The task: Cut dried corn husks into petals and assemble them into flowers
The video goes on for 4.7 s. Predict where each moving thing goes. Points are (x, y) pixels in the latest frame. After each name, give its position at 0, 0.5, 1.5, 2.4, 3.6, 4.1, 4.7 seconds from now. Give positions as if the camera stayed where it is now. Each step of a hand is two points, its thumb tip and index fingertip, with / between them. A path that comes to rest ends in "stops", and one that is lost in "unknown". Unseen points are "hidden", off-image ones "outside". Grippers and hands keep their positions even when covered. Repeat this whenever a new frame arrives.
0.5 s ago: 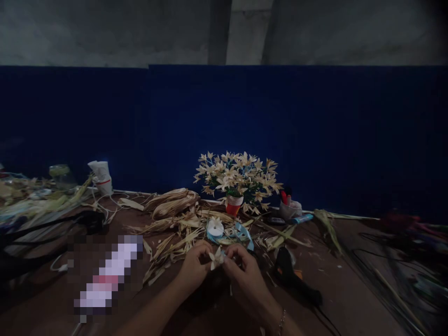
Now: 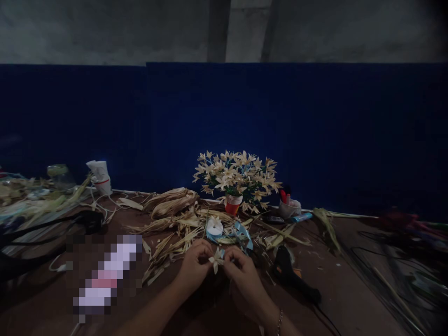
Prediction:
small corn husk flower: (216, 259) (217, 255) (216, 221) stops
left hand: (217, 260)/(213, 262) (220, 261)/(217, 254) (198, 235)/(199, 238) (204, 239)/(207, 239) (210, 246)/(211, 250) (206, 239)/(207, 245) (196, 234)/(203, 235)
right hand: (225, 259)/(228, 267) (225, 257)/(227, 265) (223, 223)/(223, 227) (215, 229)/(220, 235) (210, 242)/(214, 245) (215, 222)/(216, 224) (216, 224)/(215, 223)

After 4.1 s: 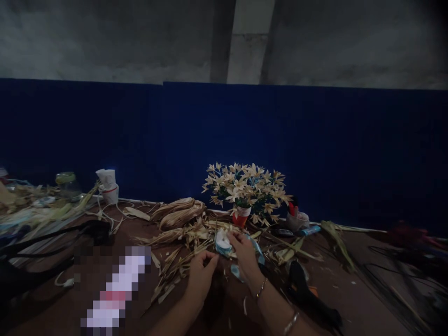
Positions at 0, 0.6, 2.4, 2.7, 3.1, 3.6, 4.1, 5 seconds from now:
left hand: (218, 253)/(218, 260) (208, 247)/(213, 248) (201, 264)/(204, 266) (217, 262)/(221, 249) (249, 270)/(253, 272) (218, 263)/(229, 253) (220, 238)/(229, 227) (246, 228)/(241, 227)
right hand: (226, 234)/(226, 237) (225, 237)/(224, 235) (265, 265)/(258, 263) (250, 259)/(246, 255) (283, 240)/(276, 233) (251, 261)/(245, 262) (250, 265)/(244, 265) (262, 273)/(255, 265)

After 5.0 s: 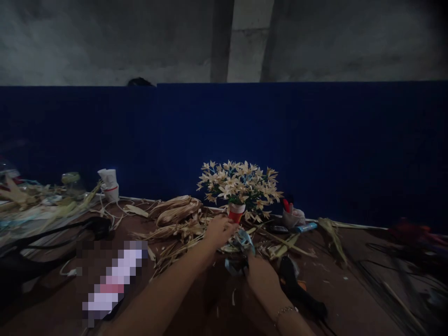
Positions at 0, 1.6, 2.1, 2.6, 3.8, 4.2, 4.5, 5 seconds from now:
black-handled scissors: (244, 265) (229, 242) (226, 261) hidden (236, 250) (238, 244) (237, 251) (238, 253)
flat strip of dried corn husk: hidden hidden hidden (190, 228) (209, 248) (211, 245) (211, 251) (216, 251)
right hand: (253, 268)/(247, 260) (229, 235)/(230, 238) (225, 249)/(221, 257) unknown

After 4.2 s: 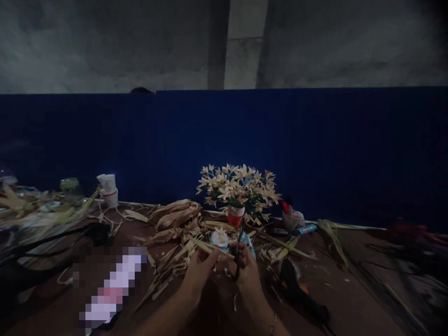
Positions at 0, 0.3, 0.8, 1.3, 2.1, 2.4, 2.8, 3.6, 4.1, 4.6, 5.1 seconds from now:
black-handled scissors: (239, 247) (238, 255) (239, 257) (239, 255) (242, 255) (242, 256) (230, 262) (222, 267) (222, 268) (223, 270) (223, 273)
flat strip of dried corn husk: (211, 249) (212, 256) (217, 255) (212, 256) (216, 254) (213, 255) (199, 244) (199, 244) (200, 244) (200, 246) (200, 247)
left hand: (214, 247)/(216, 249) (219, 259)/(221, 261) (216, 256)/(214, 264) (214, 253)/(215, 256) (219, 262)/(222, 258) (214, 253)/(215, 259) (203, 244)/(203, 247) (203, 243)/(205, 245) (203, 243)/(203, 247) (203, 245)/(203, 250) (203, 246)/(204, 253)
right hand: (224, 258)/(233, 246) (224, 265)/(230, 251) (228, 262)/(237, 250) (225, 262)/(233, 252) (228, 262)/(237, 251) (228, 262)/(236, 250) (227, 262)/(227, 264) (221, 273)/(221, 274) (220, 276)/(222, 276) (221, 284)/(224, 280) (223, 290)/(226, 285)

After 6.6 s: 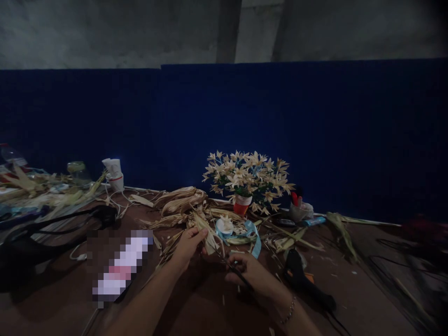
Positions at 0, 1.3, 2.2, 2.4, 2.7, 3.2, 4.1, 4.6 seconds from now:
right hand: (226, 279)/(230, 272) (222, 270)/(226, 267) (221, 270)/(224, 265) (220, 270)/(223, 264) (234, 272)/(237, 268) (233, 274)/(236, 270) (226, 275)/(228, 270) (221, 268)/(220, 262)

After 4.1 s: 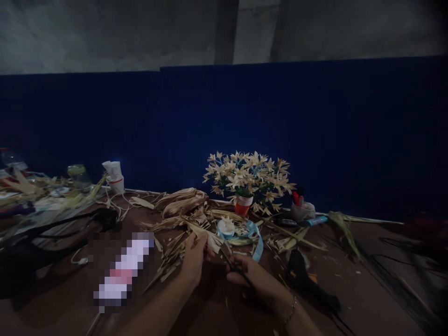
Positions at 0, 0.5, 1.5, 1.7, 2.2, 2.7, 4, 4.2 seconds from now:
left hand: (208, 232)/(207, 236) (214, 238)/(213, 242) (213, 237)/(213, 240) (212, 237)/(213, 242) (208, 230)/(207, 237) (210, 233)/(209, 240) (209, 233)/(208, 235) (209, 232)/(208, 233)
right hand: (228, 278)/(231, 272) (223, 270)/(222, 263) (221, 267)/(226, 266) (221, 268)/(225, 265) (236, 276)/(238, 274) (235, 276)/(238, 274) (235, 277)/(237, 273) (232, 274)/(235, 271)

